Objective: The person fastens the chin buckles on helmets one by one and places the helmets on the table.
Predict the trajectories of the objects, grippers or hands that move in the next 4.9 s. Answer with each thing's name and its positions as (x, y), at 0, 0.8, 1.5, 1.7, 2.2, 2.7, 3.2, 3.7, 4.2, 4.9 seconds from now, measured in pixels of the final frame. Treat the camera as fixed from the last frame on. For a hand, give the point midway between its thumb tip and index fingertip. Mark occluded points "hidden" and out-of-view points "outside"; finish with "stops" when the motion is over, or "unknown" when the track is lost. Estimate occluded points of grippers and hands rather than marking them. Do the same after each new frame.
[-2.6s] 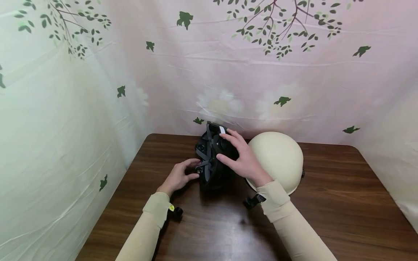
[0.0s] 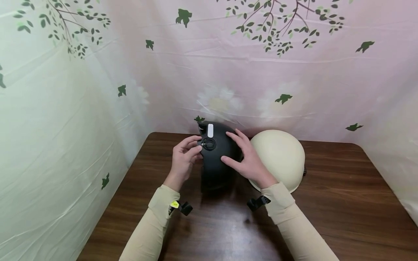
black helmet: (219, 156) (216, 155) (214, 156) (212, 156) (213, 157) (214, 165) (214, 164) (213, 161) (215, 159) (215, 155)
left hand: (204, 142) (189, 142) (191, 144) (196, 144) (201, 146) (209, 153) (212, 158) (212, 156) (213, 154) (212, 148)
right hand: (228, 145) (231, 144) (230, 146) (228, 147) (229, 147) (224, 156) (225, 155) (225, 155) (244, 149) (276, 149)

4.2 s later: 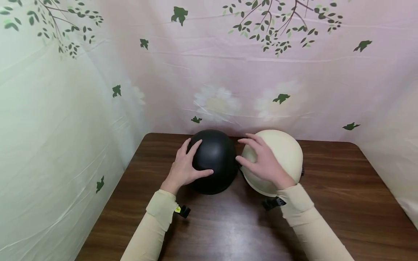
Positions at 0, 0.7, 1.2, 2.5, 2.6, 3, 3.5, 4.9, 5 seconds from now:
left hand: (210, 156) (209, 150) (212, 148) (259, 162) (259, 162) (261, 163) (262, 163) (261, 151) (262, 149)
right hand: (242, 150) (275, 150) (276, 150) (277, 152) (277, 152) (278, 152) (279, 153) (298, 144) (300, 143)

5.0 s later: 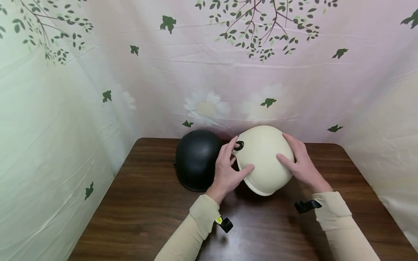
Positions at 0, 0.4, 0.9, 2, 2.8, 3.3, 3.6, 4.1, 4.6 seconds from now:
left hand: (249, 151) (252, 148) (254, 148) (235, 152) (230, 154) (233, 157) stops
right hand: (285, 144) (289, 144) (291, 149) (296, 146) (301, 153) (298, 156) (297, 157) (298, 152) (299, 144)

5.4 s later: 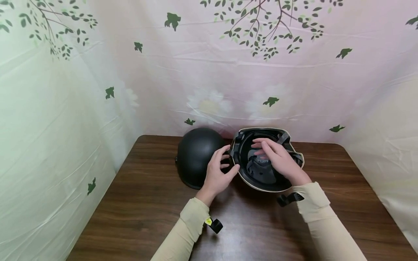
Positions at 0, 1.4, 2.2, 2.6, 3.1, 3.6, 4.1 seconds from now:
right hand: (261, 142) (251, 154) (259, 153) (260, 156) (264, 153) stops

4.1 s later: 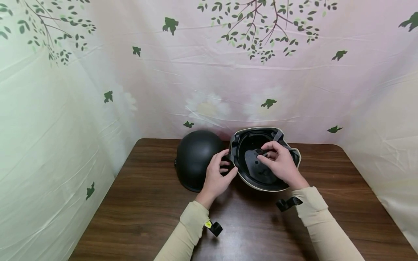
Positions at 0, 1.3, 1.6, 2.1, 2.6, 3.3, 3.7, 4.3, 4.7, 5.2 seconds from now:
left hand: (237, 160) (237, 151) (240, 150) (241, 149) (240, 144) (238, 142) (239, 145) (237, 138) (243, 142) (252, 149)

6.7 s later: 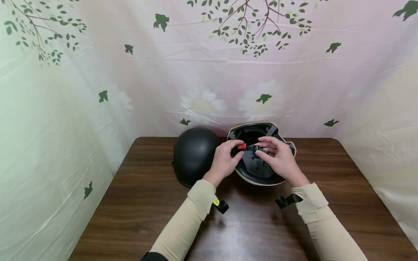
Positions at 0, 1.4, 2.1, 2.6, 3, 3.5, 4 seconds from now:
right hand: (262, 146) (259, 150) (259, 151) (256, 152) (255, 153) (257, 152) (262, 152)

